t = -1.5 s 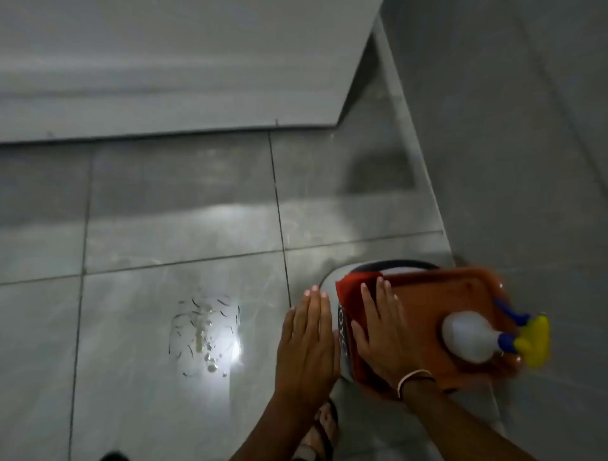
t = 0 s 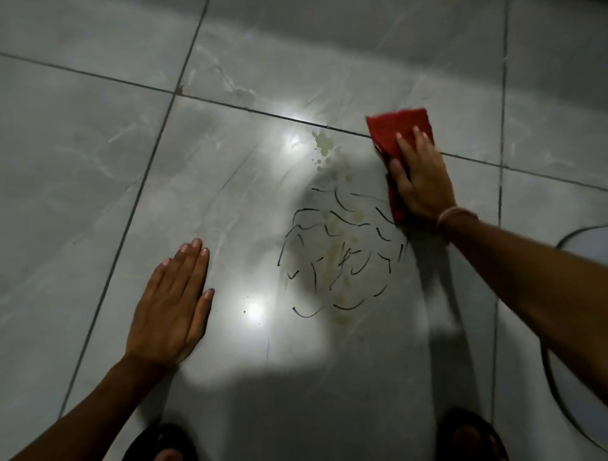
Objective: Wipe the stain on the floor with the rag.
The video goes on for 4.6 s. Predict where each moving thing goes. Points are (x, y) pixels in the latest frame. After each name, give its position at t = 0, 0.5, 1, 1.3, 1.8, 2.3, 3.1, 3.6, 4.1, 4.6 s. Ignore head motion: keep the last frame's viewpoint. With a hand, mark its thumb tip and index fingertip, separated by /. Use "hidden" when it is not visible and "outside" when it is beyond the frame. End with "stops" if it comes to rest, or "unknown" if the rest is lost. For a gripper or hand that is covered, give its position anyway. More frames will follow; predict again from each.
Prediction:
red rag: (404, 157) (311, 242) (303, 264) (329, 297) (282, 361) (290, 396) (308, 374) (290, 317) (435, 274) (442, 205)
right hand: (393, 161)/(402, 134) (318, 264)/(300, 234) (306, 289)/(298, 254) (344, 297)/(318, 283) (301, 374)/(271, 358) (294, 410)/(268, 378) (325, 381)/(295, 361) (290, 340)/(278, 302) (411, 279)/(434, 248) (425, 214)/(441, 182)

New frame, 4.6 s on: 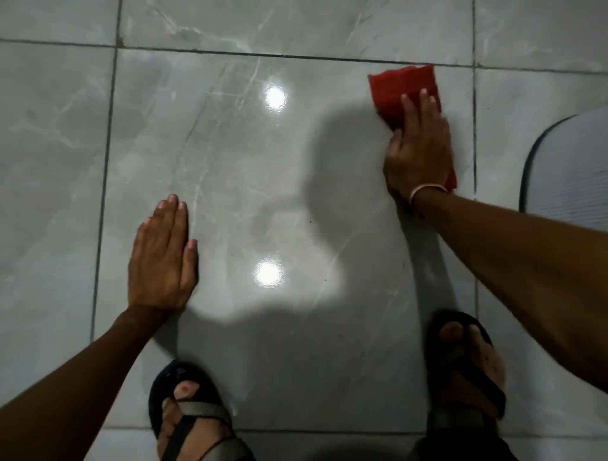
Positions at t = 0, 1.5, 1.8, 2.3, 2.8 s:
red rag: (412, 119) (318, 191) (342, 137) (355, 257) (305, 252)
left hand: (188, 243)/(174, 206) (188, 243)/(174, 206) (188, 243)/(174, 206) (189, 243)/(174, 206) (200, 248)/(180, 210)
right hand: (396, 131)/(409, 95) (323, 200)/(306, 177) (339, 142)/(345, 113) (362, 274)/(347, 244) (321, 276)/(298, 253)

